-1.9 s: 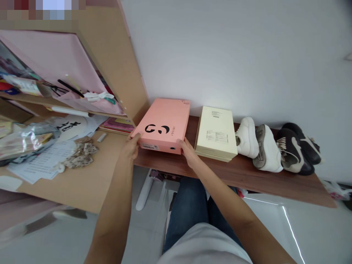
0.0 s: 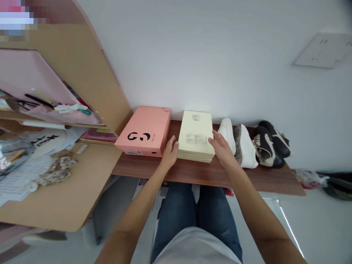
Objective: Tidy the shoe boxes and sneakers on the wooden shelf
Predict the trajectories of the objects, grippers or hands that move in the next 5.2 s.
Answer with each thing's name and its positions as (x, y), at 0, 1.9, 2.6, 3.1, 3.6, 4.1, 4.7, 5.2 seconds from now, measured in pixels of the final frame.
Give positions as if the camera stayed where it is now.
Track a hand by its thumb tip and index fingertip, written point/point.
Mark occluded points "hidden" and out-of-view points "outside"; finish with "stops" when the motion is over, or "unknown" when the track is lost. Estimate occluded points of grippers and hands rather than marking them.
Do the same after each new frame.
cream shoe box: (196, 136) (191, 134) (195, 134) (204, 134) (198, 134) (192, 135) stops
left hand: (179, 143)/(176, 136) (189, 137)/(187, 130) (182, 140)/(187, 143) (186, 147)/(188, 149) (182, 144)/(179, 138) (179, 143)/(174, 137) stops
right hand: (208, 139)/(212, 130) (198, 137)/(201, 127) (203, 141)/(209, 130) (224, 146)/(224, 137) (223, 146)/(216, 141) (211, 150)/(206, 145) (209, 151)/(205, 145) (208, 149)/(204, 143)

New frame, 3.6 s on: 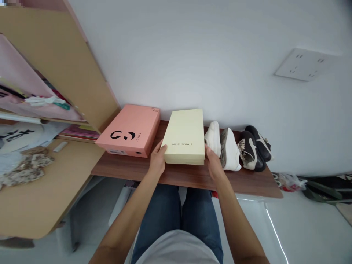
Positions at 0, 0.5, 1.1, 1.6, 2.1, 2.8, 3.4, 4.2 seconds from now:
cream shoe box: (185, 136) (179, 137) (178, 137) (178, 136) stops
white sneaker: (230, 150) (230, 150) (230, 150) (230, 150) (230, 150) (232, 150) (237, 145) (226, 139)
left hand: (166, 145)/(165, 140) (164, 145)/(161, 138) (164, 146)/(160, 139) (164, 143)/(160, 137) (161, 146)/(154, 139) (212, 149)/(204, 144) (227, 151)/(217, 141) (218, 155)/(217, 146)
right hand: (207, 149)/(202, 143) (196, 153)/(192, 147) (194, 154)/(192, 147) (193, 151)/(191, 145) (197, 151)/(197, 144) (233, 169)/(238, 160) (233, 160)/(236, 154) (223, 157)/(224, 148)

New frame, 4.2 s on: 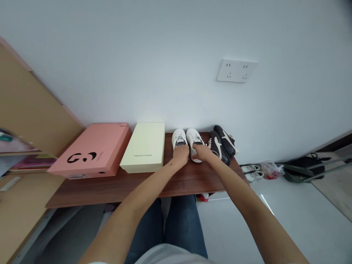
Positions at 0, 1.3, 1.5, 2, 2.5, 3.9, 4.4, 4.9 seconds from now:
black sneaker with cream stripe: (218, 147) (218, 148) (217, 149) (212, 141) (211, 140) (211, 144) stops
left hand: (188, 159)/(187, 151) (220, 165)/(215, 156) (224, 168)/(219, 163) (222, 156)/(220, 153) (221, 156)/(220, 153) (173, 201)/(179, 197) (148, 217)/(154, 220) (136, 174)/(125, 170)
right hand: (193, 160)/(194, 152) (229, 144)/(231, 141) (231, 152)/(234, 150) (231, 154)/(232, 146) (226, 155)/(226, 148) (201, 188)/(198, 179) (156, 235)/(155, 223) (159, 166)/(165, 159)

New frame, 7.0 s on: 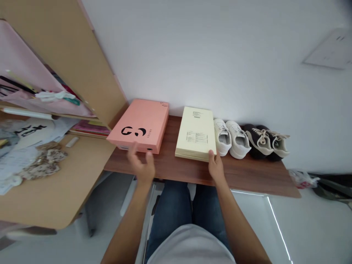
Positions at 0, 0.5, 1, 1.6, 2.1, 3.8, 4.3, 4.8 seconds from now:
pink shoe box: (140, 126) (140, 127) (144, 122) (146, 127) stops
right hand: (211, 151)/(212, 146) (154, 148)/(162, 140) (156, 155)/(153, 155) (200, 198)/(192, 199) (240, 152)/(244, 147) (275, 151)/(280, 149) (292, 152)/(286, 151) (284, 166)/(285, 163)

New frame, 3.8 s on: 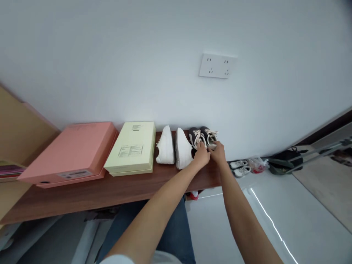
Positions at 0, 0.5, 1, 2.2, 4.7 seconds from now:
pink shoe box: (71, 154) (71, 154) (71, 154) (71, 154) (55, 151)
right hand: (209, 147)/(214, 144) (223, 145)/(222, 144) (217, 159)/(221, 156) (90, 210)/(94, 203) unknown

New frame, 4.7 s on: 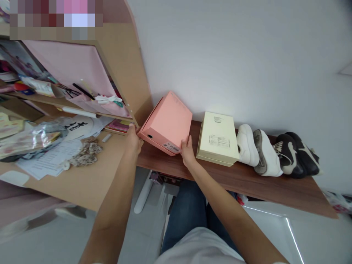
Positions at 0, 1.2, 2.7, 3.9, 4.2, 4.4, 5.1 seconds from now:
pink shoe box: (167, 123) (179, 124) (167, 126) (168, 128) (168, 129) (169, 128) (173, 128)
left hand: (130, 124)/(138, 123) (167, 140)/(170, 141) (142, 130)/(141, 127) (147, 133)/(145, 130) (147, 134)/(146, 131) (148, 133)/(147, 130) (160, 133)/(154, 124)

